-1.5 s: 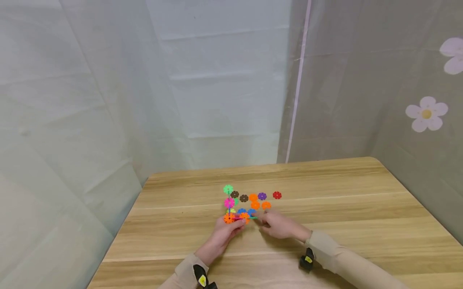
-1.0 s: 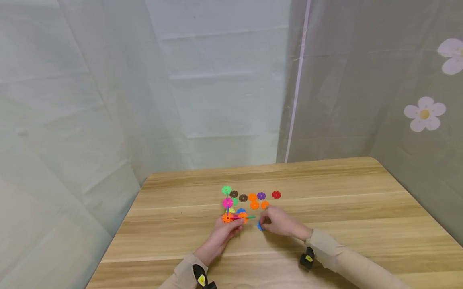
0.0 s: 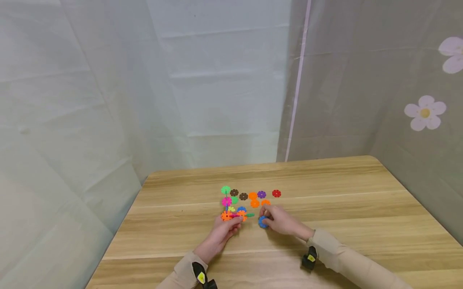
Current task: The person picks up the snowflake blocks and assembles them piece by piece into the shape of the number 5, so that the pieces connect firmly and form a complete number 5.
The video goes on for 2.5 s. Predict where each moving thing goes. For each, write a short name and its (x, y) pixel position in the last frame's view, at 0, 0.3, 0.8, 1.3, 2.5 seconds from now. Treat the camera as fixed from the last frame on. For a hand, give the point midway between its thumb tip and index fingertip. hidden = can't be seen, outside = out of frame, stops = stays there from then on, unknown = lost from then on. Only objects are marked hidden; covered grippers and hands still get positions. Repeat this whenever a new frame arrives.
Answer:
right hand: (253, 221) (253, 214) (251, 213) (251, 212) (253, 217)

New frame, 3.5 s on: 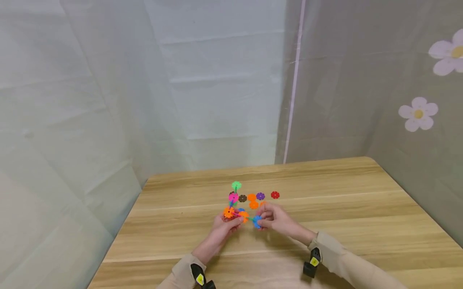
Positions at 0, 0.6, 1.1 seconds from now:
multicolored snowflake block assembly: (231, 205) (242, 198) (243, 191)
blue snowflake block: (258, 222) (253, 230) (249, 224)
left hand: (235, 217) (236, 213) (244, 227)

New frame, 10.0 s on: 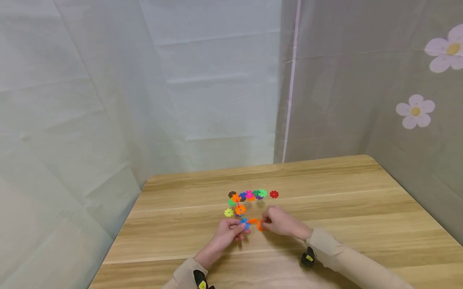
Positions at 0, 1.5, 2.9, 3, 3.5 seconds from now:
right hand: (255, 228) (252, 217) (248, 217) stops

